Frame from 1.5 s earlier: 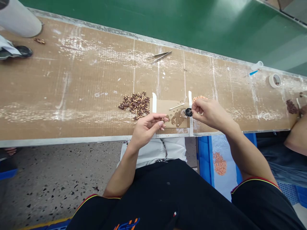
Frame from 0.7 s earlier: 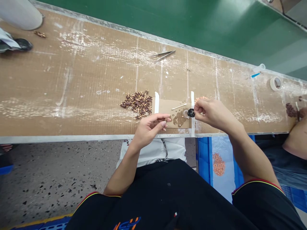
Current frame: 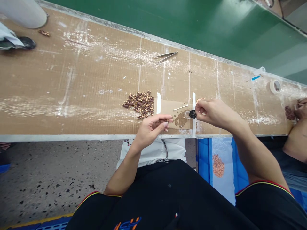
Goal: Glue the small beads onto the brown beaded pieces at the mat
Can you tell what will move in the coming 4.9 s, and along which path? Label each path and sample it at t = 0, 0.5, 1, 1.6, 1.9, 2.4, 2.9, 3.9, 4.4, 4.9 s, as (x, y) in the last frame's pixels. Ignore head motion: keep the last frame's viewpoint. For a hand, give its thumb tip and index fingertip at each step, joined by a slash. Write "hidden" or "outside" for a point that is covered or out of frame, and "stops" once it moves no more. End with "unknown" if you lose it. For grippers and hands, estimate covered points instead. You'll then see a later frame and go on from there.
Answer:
brown beaded piece: (168, 121) (169, 123) (170, 125) (170, 127) (171, 128) (175, 132) (194, 140) (216, 126) (260, 108) (259, 108)
small orange bead: (195, 113) (178, 127) (171, 126) (170, 127) hidden hidden hidden hidden hidden hidden
left hand: (170, 123)/(173, 118) (171, 126)/(172, 120) (172, 128)/(172, 124) (172, 130)/(173, 124) (173, 130)/(174, 126) (174, 134)/(172, 130) (189, 141)/(187, 138) (137, 118)/(139, 118) (132, 116)/(126, 117) (164, 124)/(161, 122)
right hand: (200, 113)/(202, 115) (179, 126)/(182, 131) (171, 127)/(172, 130) (170, 127)/(172, 130) (165, 129)/(172, 131) (174, 136)/(173, 136) (186, 143)/(186, 144) (214, 126)/(213, 131) (255, 111)/(257, 112) (222, 111)/(221, 110)

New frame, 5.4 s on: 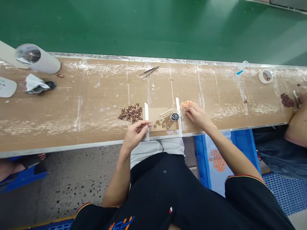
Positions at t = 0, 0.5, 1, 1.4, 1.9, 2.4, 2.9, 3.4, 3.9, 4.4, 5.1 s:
brown beaded piece: (148, 125) (151, 128) (150, 130) (152, 131) (152, 130) (151, 131) (153, 132) (158, 127) stops
left hand: (149, 127)/(150, 124) (151, 130)/(154, 124) (152, 131)/(155, 126) (153, 132)/(157, 127) (154, 132)/(157, 127) (153, 133)/(156, 128) (155, 133)/(157, 127) (160, 129)/(162, 123) (158, 130)/(162, 122) stops
right hand: (186, 111)/(185, 115) (186, 109)/(185, 114) (185, 110)/(184, 111) (183, 111)/(182, 113) (182, 111)/(182, 114) (182, 112)/(182, 115) (186, 113)/(187, 116) (186, 114)/(187, 117) (185, 115)/(185, 118) (186, 116)/(187, 119) (182, 117)/(184, 118)

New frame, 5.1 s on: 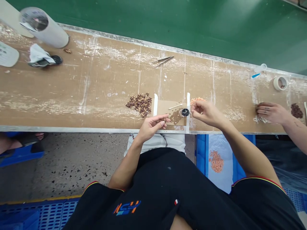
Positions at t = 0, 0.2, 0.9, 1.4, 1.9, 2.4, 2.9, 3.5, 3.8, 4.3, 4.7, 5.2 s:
brown beaded piece: (165, 120) (165, 120) (165, 121) (165, 121) (165, 122) (167, 127) (173, 141) (175, 160) (172, 163) (167, 156) (163, 143) (159, 134)
small orange bead: (191, 111) (189, 111) (187, 112) (188, 111) (191, 107) (173, 131) (174, 140) hidden hidden hidden hidden hidden
left hand: (166, 122)/(170, 116) (166, 123)/(170, 116) (166, 122)/(170, 116) (166, 123)/(170, 116) (166, 123)/(169, 118) (168, 130)/(169, 125) (176, 145)/(177, 138) (177, 163)/(179, 158) (174, 163)/(178, 161) (167, 156)/(169, 152) (162, 143)/(165, 139) (160, 135)/(160, 134)
right hand: (192, 113)/(195, 114) (189, 112)/(192, 113) (187, 112)/(191, 112) (188, 112)/(190, 113) (190, 110)/(194, 112) (173, 130)/(175, 134) (172, 140)/(175, 144) (172, 159)/(176, 161) (169, 163)/(172, 161) (169, 163)/(167, 154) (160, 145)/(165, 144) (156, 135)/(163, 138)

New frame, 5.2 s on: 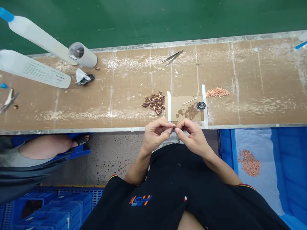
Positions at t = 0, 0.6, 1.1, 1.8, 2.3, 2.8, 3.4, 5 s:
brown beaded piece: (174, 128) (173, 127) (177, 128) (176, 130) (187, 125) (286, 100) (306, 91) (306, 91)
left hand: (174, 129)/(174, 129) (174, 130)/(173, 130) (177, 129)/(175, 130) (175, 128)/(175, 126) (160, 116)/(163, 115) (159, 111)/(159, 112) (156, 113)/(158, 112) (159, 118)/(165, 117)
right hand: (170, 129)/(178, 132) (171, 129)/(178, 133) (174, 129)/(181, 133) (177, 128)/(181, 134) (188, 124)/(189, 130) (284, 104)/(285, 107) (303, 102)/outside (272, 103)/(281, 105)

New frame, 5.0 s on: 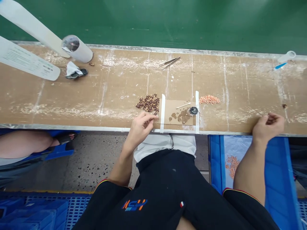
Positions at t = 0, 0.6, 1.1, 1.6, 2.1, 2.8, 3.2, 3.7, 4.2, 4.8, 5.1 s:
brown beaded piece: (155, 117) (166, 116) stops
small orange bead: hidden hidden hidden hidden hidden (210, 111) (204, 111) (201, 110) (201, 110) (201, 110) (201, 107)
left hand: (152, 120)/(158, 119) (168, 117)/(170, 112) (166, 117)/(167, 111) stops
right hand: (256, 114)/(264, 116) (212, 105)/(211, 107) (211, 108)/(213, 111) (213, 105)/(212, 111) (211, 107)/(212, 111) (211, 111)/(210, 114) (205, 110)/(205, 115) (201, 110)/(203, 113) stops

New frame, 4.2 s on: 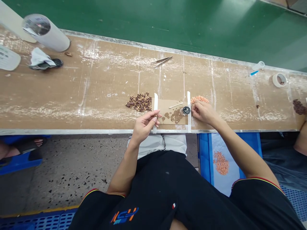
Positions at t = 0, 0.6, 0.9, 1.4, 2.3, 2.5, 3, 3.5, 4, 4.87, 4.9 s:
brown beaded piece: (157, 116) (157, 116) (157, 116) (157, 117) (157, 117) (157, 117) (157, 117) (163, 129) (163, 133) stops
small orange bead: (192, 110) (193, 110) (192, 107) (189, 109) (189, 109) (189, 109) (187, 110) (165, 130) (164, 133) hidden hidden
left hand: (157, 118)/(160, 111) (158, 118)/(160, 111) (158, 118)/(161, 111) (158, 119)/(161, 112) (159, 119)/(162, 113) (158, 119)/(161, 112) (158, 119)/(161, 113) (164, 132)/(163, 126) (165, 136)/(165, 130) stops
right hand: (192, 110)/(193, 112) (194, 109)/(195, 111) (194, 108)/(195, 111) (191, 108)/(191, 111) (191, 107)/(190, 110) (191, 107)/(190, 110) (189, 111)/(190, 114) (166, 130)/(168, 135) (164, 133)/(167, 138) (160, 136)/(163, 137) (160, 136)/(164, 137)

